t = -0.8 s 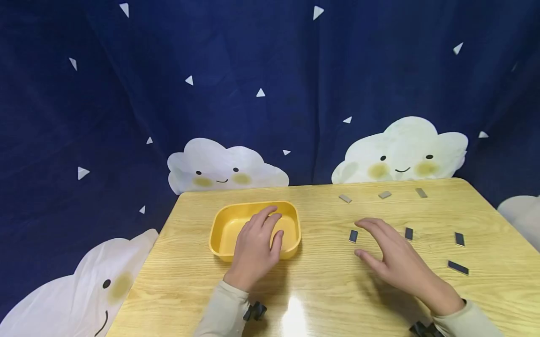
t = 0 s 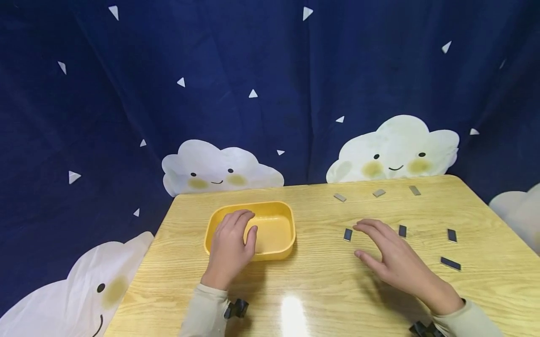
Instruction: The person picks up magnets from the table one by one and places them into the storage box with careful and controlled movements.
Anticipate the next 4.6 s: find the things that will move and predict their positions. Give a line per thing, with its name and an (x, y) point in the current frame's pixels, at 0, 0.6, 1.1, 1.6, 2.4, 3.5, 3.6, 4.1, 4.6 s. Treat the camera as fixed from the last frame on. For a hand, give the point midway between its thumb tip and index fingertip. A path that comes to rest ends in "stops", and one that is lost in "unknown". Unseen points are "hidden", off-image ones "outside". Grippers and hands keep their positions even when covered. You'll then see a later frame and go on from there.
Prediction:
yellow plastic storage box: (251, 230) (251, 230) (251, 230) (251, 230) (250, 231) (258, 232) (259, 232) (262, 233) (265, 234)
left hand: (258, 220) (230, 220) (213, 219) (204, 219) (214, 229) (220, 231) (222, 231) (226, 228) (227, 231)
right hand: (357, 239) (360, 239) (362, 240) (366, 239) (365, 242) stops

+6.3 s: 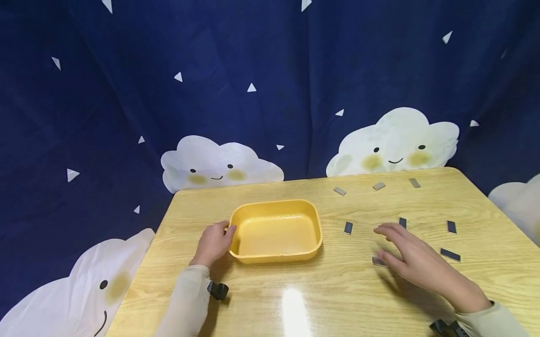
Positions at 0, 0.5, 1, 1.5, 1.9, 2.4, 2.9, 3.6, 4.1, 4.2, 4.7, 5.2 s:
yellow plastic storage box: (275, 231) (274, 231) (275, 231) (275, 231) (274, 231) (274, 231) (280, 232) (291, 236) (294, 237) stops
left hand: (237, 228) (235, 216) (238, 218) (236, 220) (237, 220) (237, 220) (241, 221) (250, 223) (253, 224) (253, 224) (253, 229) (254, 230)

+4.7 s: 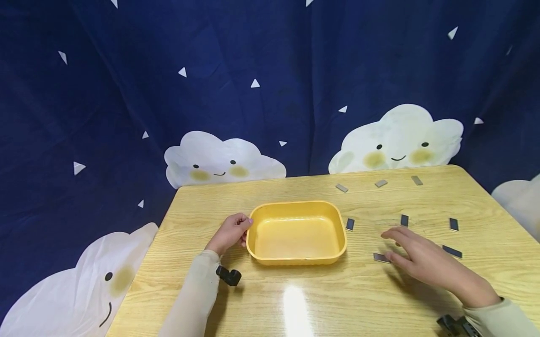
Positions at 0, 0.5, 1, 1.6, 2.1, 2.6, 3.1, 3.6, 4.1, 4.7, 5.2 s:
yellow plastic storage box: (297, 233) (298, 235) (300, 235) (303, 235) (303, 235) (303, 235) (303, 235) (303, 236) (304, 239) stops
small rectangular metal magnet: (381, 257) (381, 257) (381, 257) (381, 257) (380, 254) (380, 252) (380, 252) (379, 243) (378, 227) (361, 212) (348, 213)
right hand: (384, 244) (384, 245) (382, 245) (384, 256) (384, 255) (381, 255) (381, 254) (379, 243) (379, 229) (366, 216) (354, 216)

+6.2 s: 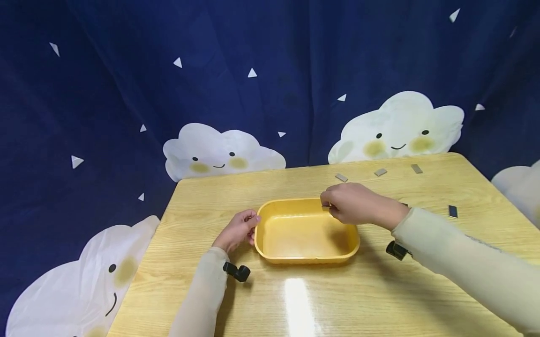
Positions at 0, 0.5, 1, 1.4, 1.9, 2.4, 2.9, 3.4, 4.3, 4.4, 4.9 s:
small rectangular metal magnet: (327, 209) (305, 212) (304, 214) (299, 214) (290, 217) (282, 220) (280, 223) stops
right hand: (335, 208) (310, 212) (310, 214) (304, 214) (296, 216) (287, 220) (285, 222) stops

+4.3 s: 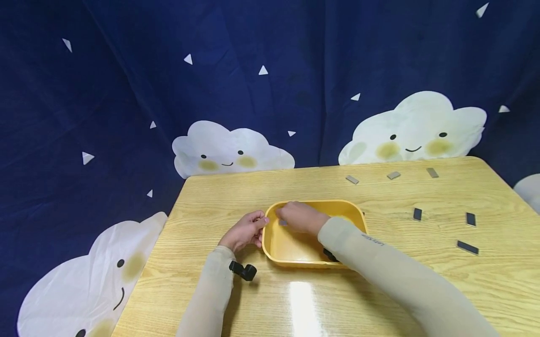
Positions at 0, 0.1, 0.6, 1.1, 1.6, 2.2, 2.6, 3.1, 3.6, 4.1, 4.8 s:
right hand: (287, 222) (285, 223) (289, 225) (289, 225) (294, 220) (304, 206) (313, 200) (331, 188) (347, 182) (354, 194) (358, 211)

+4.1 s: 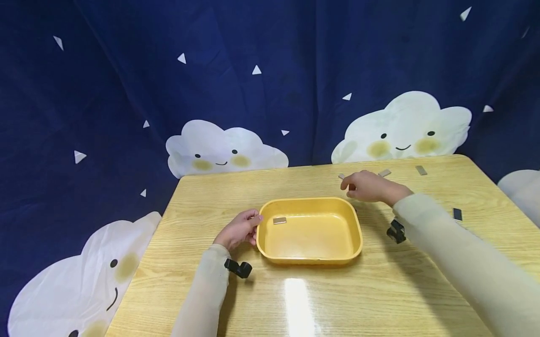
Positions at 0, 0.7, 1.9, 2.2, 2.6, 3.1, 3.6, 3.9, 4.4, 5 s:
right hand: (346, 191) (351, 208) (356, 211) (357, 211) (357, 210) (358, 210) (358, 210) (357, 210) (354, 203) (358, 201)

